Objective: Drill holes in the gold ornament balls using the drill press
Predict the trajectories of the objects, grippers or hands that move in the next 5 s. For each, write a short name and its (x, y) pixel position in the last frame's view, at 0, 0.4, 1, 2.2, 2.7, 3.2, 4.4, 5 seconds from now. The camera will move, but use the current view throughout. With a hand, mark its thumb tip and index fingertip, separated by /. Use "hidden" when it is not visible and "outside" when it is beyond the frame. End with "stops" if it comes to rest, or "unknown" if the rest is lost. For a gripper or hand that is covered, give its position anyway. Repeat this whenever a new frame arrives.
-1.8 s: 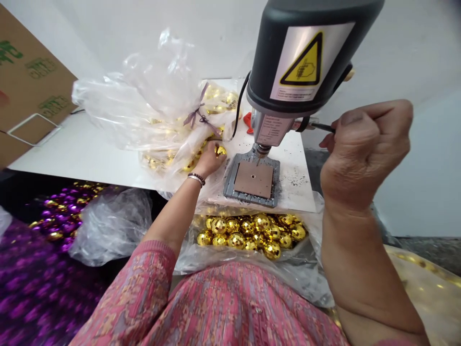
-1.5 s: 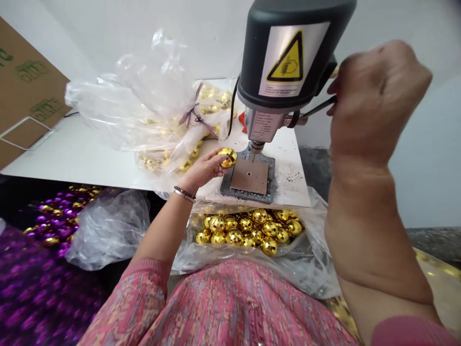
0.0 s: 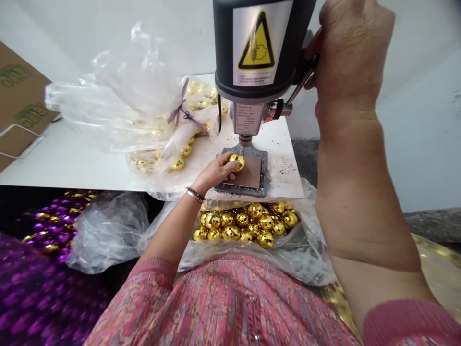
drill press lever with red knob: hidden (303, 82) hidden (284, 135) (301, 102) (299, 106) stops
gold ornament ball: (236, 162) (237, 162) (244, 163) (244, 164) (242, 172) hidden hidden hidden
left hand: (238, 162)/(240, 158) (237, 161)/(240, 154) (248, 169)/(246, 156) (247, 169)/(246, 160) (245, 183)/(243, 167) (225, 185)/(228, 175) (231, 171)/(233, 159) (235, 166)/(234, 156)

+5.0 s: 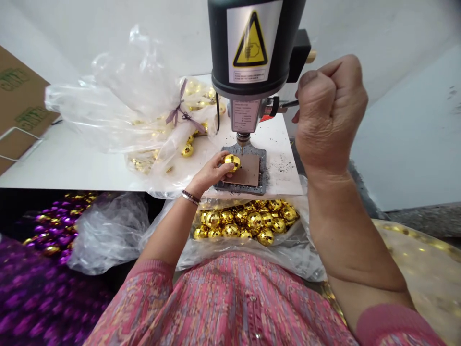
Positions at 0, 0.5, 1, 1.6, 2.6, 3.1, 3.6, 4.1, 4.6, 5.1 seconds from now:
drill press lever with red knob: (292, 104) (292, 103) (293, 105) (289, 124) (287, 110) (294, 100) (291, 105) (290, 106) (291, 107) (295, 83)
gold ornament ball: (232, 162) (238, 161) (242, 162) (242, 162) (241, 163) (241, 189) hidden hidden hidden hidden
gold ornament ball: (187, 150) (187, 150) (187, 150) (187, 150) (187, 150) (187, 150) (185, 147) (204, 154) (231, 163) (235, 161)
left hand: (234, 165)/(233, 155) (242, 165)/(240, 156) (247, 169)/(246, 159) (246, 169)/(244, 162) (247, 170)/(243, 161) (242, 203)/(245, 183) (189, 153)/(187, 146) (206, 153)/(207, 145) (235, 168)/(232, 158) (240, 166)/(235, 155)
right hand: (309, 69)/(312, 95) (301, 69)/(314, 92) (296, 95)/(304, 110) (286, 131)/(284, 136) (311, 90)/(298, 107) (320, 54)/(315, 83) (315, 72)/(304, 98) (313, 75)/(306, 104) (310, 79)/(307, 100) outside/(333, 22)

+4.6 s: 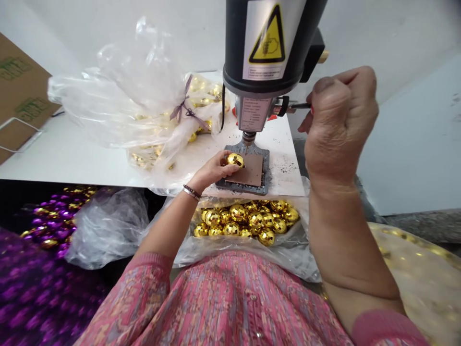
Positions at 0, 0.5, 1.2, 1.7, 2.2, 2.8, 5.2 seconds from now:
drill press lever with red knob: (303, 106) (306, 82) (309, 93) (295, 118) (290, 131) (306, 97) hidden
gold ornament ball: (235, 161) (239, 159) (246, 160) (246, 162) (245, 162) (242, 166) hidden
left hand: (238, 167)/(235, 156) (243, 165)/(239, 154) (249, 171)/(247, 153) (249, 172)/(249, 156) (249, 171)/(249, 155) (247, 177)/(246, 162) (240, 168)/(236, 154)
right hand: (325, 77)/(320, 99) outside/(351, 20) (328, 50)/(333, 70) (299, 122)/(291, 139) (283, 147)/(277, 149) (325, 36)/(312, 75) unknown

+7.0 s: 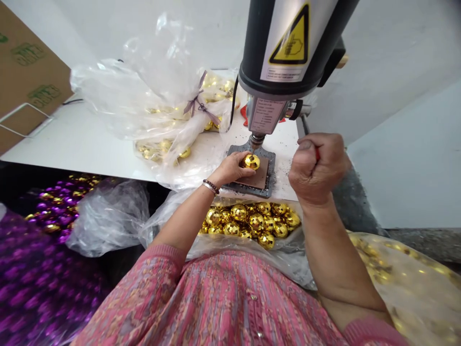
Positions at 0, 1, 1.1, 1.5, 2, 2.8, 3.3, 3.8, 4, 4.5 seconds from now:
drill press lever with red knob: (305, 128) (319, 107) (319, 108) (317, 110) (316, 111) (316, 109) (320, 109) (311, 123) (308, 126) (302, 133)
gold ornament ball: hidden hidden hidden hidden (217, 161) (243, 158) (250, 163) stops
left hand: (252, 173)/(252, 159) (189, 154)/(194, 144) (184, 154)/(188, 143) (178, 150)/(179, 142) (222, 173)/(223, 150) (248, 165)/(244, 154) (251, 173)/(252, 158) stops
right hand: (300, 149)/(290, 147) (359, 60)/(326, 94) (356, 64)/(323, 96) (353, 74)/(330, 103) (345, 76)/(333, 106) (349, 75)/(332, 105) (355, 76)/(336, 106) (311, 129)/(309, 139) (311, 135)/(302, 143) (306, 146)/(296, 149)

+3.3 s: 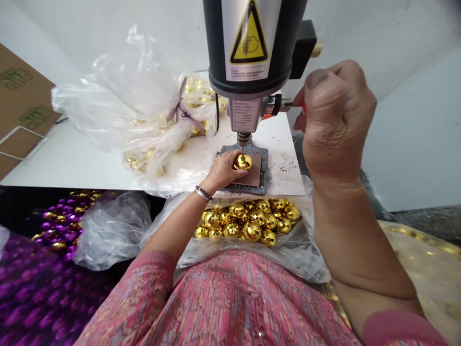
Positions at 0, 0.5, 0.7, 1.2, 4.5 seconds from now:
drill press lever with red knob: (294, 104) (290, 118) (288, 121) (284, 129) (292, 106)
left hand: (245, 172)/(244, 157) (246, 173)/(246, 156) (247, 172)/(246, 156) (248, 173)/(246, 158) (200, 188)/(200, 177)
right hand: (319, 68)/(310, 98) (291, 124)/(291, 134) (292, 130)/(285, 138) (287, 141)/(281, 145) (323, 78)/(307, 109)

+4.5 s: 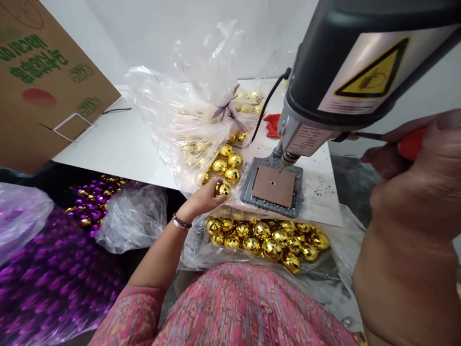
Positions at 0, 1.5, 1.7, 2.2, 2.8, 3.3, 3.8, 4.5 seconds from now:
drill press lever with red knob: (375, 136) hidden (380, 106) (383, 107) (376, 144) (357, 151) (365, 146) (377, 137)
gold ornament ball: (222, 190) (264, 176) (267, 175) (273, 177) (275, 177) (276, 178) (272, 179) hidden
left hand: (226, 195)/(227, 184) (273, 180)/(261, 171) (273, 182)/(265, 172) (279, 187)/(277, 172) (279, 188)/(277, 173) (280, 188)/(278, 176) (278, 191)/(274, 179) (228, 167)/(229, 165)

